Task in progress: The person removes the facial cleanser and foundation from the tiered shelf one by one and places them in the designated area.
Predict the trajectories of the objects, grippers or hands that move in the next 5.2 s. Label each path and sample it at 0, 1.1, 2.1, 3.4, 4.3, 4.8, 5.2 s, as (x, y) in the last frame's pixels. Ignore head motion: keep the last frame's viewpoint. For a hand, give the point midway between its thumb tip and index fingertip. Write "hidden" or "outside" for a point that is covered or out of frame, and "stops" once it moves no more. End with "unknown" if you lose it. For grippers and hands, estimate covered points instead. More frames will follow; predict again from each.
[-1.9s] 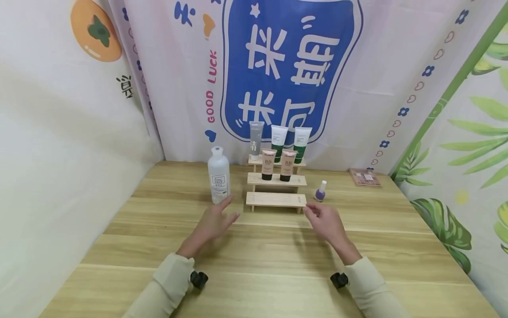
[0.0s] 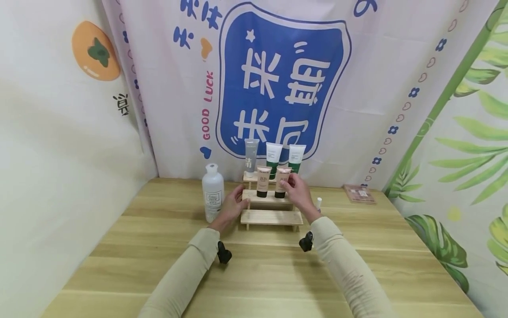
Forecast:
beige BB cream tube with black cap: (282, 182) (280, 198) (237, 260) stops
beige BB cream tube with black cap: (263, 181) (263, 181) (263, 181) (262, 182) (266, 187) (257, 239) (256, 253)
right hand: (275, 179) (273, 195) (231, 251) (258, 176) (258, 183) (248, 234) (246, 246)

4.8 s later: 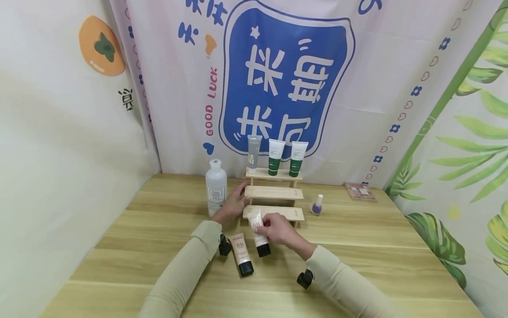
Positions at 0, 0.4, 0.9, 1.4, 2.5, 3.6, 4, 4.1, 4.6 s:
beige BB cream tube with black cap: (259, 234) (258, 248) stops
white and green facial cleanser tube: (297, 159) (297, 159) (297, 159) (297, 159) (297, 159) (294, 168) (281, 226) (279, 238) (275, 247)
right hand: (250, 229) (248, 241) (250, 243) (249, 245) (296, 154) (284, 169) (272, 223) (270, 235) (267, 244)

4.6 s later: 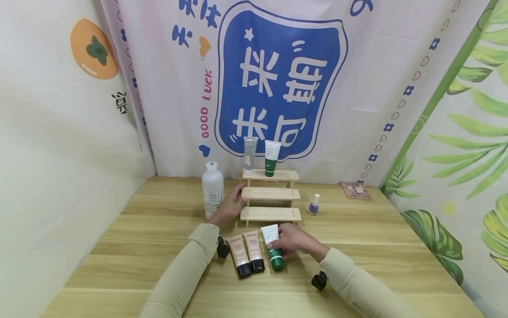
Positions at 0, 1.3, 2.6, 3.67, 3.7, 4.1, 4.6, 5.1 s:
white and green facial cleanser tube: (271, 158) (271, 158) (271, 159) (288, 176) (288, 180) (293, 241) (290, 252) (287, 251)
right hand: (265, 245) (264, 247) (266, 158) (278, 178) (279, 182) (286, 239) (283, 252) (279, 251)

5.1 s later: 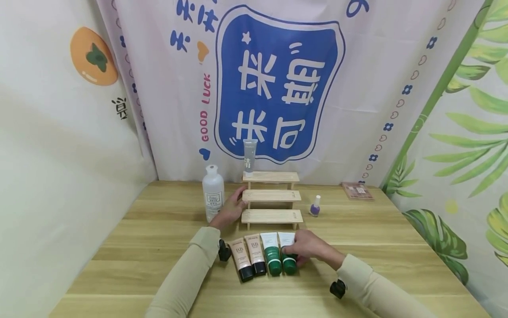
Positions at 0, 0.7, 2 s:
silver-gray cosmetic tube: (249, 157) (249, 157) (311, 228)
right hand: (280, 252) (256, 163) (301, 217)

